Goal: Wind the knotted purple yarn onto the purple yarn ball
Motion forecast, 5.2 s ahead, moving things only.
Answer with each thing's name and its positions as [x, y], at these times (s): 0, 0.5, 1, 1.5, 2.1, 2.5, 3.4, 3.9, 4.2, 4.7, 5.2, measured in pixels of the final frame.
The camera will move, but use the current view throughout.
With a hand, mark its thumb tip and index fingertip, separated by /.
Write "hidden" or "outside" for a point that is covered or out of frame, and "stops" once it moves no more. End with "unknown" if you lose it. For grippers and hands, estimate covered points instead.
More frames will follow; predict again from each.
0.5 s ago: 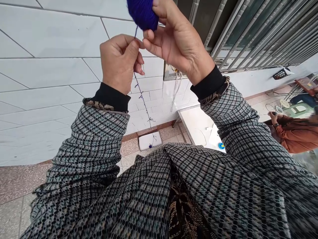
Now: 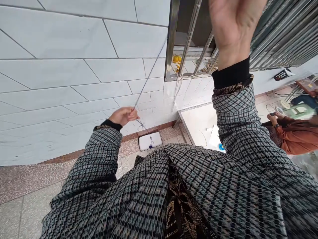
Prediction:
large purple yarn ball: [145, 19] [146, 25] [147, 32] [169, 5] outside [146, 44] [173, 86] [157, 73] [182, 44] [157, 61] [174, 22]
knotted purple yarn strand: [139, 100] [152, 83] [150, 94] [151, 93] [150, 100] [153, 99] [138, 112] [152, 115] [148, 103] [149, 107] [150, 98]

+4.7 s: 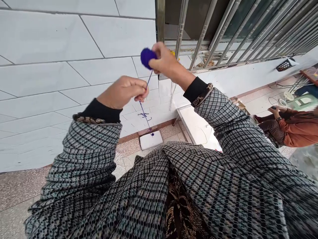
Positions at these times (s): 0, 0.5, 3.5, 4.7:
large purple yarn ball: [148, 58] [159, 12] hidden [156, 104]
knotted purple yarn strand: [142, 108] [142, 99] [124, 104] [142, 114]
left hand: [148, 90]/[140, 93] [141, 84]/[134, 89] [93, 133]/[86, 138] [143, 103]/[141, 107]
right hand: [147, 63]/[151, 55] [162, 9]/[158, 12] outside/[277, 18] [156, 105]/[156, 95]

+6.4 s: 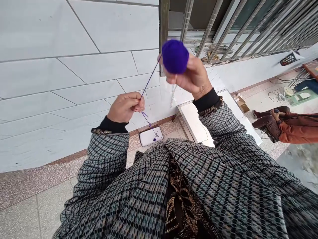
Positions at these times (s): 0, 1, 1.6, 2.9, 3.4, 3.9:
large purple yarn ball: [175, 56] hidden [175, 19] [168, 79] [166, 77] [158, 84]
knotted purple yarn strand: [143, 113] [138, 116] [152, 97] [138, 114] [141, 114] [143, 114]
left hand: [143, 104]/[137, 108] [138, 98]/[134, 102] [155, 102]/[154, 104] [143, 97]/[143, 102] [145, 98]/[137, 104] [155, 100]/[152, 105]

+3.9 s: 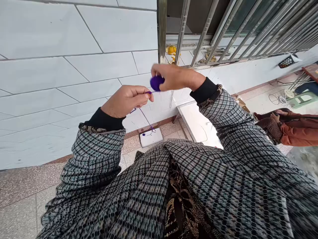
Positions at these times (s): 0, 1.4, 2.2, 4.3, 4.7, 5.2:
large purple yarn ball: [157, 83] [163, 50] [170, 31] hidden [170, 23] outside
knotted purple yarn strand: [142, 111] [144, 107] [143, 111] [181, 80] [153, 91] [154, 97]
left hand: [153, 97]/[150, 102] [147, 109]/[145, 111] [151, 95]/[149, 96] [137, 108]/[138, 111] [150, 69]/[153, 74] [135, 123]/[130, 128]
right hand: [164, 88]/[155, 81] [167, 54]/[157, 49] [170, 38]/[165, 36] outside [175, 10]/[181, 16] outside

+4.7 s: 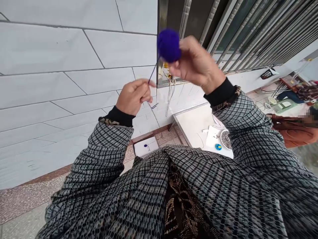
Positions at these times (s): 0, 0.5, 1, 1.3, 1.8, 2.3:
large purple yarn ball: [169, 46] [273, 6] [215, 23] [166, 54] [165, 74] [196, 54]
knotted purple yarn strand: [153, 103] [152, 108] [160, 99] [155, 102] [150, 116] [147, 102]
left hand: [150, 82]/[152, 87] [131, 133]/[125, 138] [138, 133]/[136, 133] [142, 98]/[144, 91] [158, 101]/[159, 107] [146, 106]/[138, 109]
right hand: [173, 37]/[178, 40] [287, 1]/[289, 2] [221, 18]/[216, 25] [167, 49]/[173, 53] [162, 81]/[165, 70] [204, 45]/[179, 41]

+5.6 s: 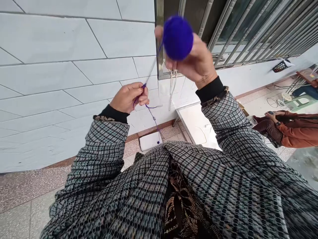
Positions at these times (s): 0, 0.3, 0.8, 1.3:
large purple yarn ball: [178, 39] [214, 7] [199, 14] [180, 22]
knotted purple yarn strand: [148, 106] [145, 98] [159, 95] [167, 93]
left hand: [147, 89]/[144, 95] [137, 111]/[133, 114] unknown
right hand: [180, 54]/[169, 38] [218, 11]/[212, 12] outside [181, 26]/[175, 16]

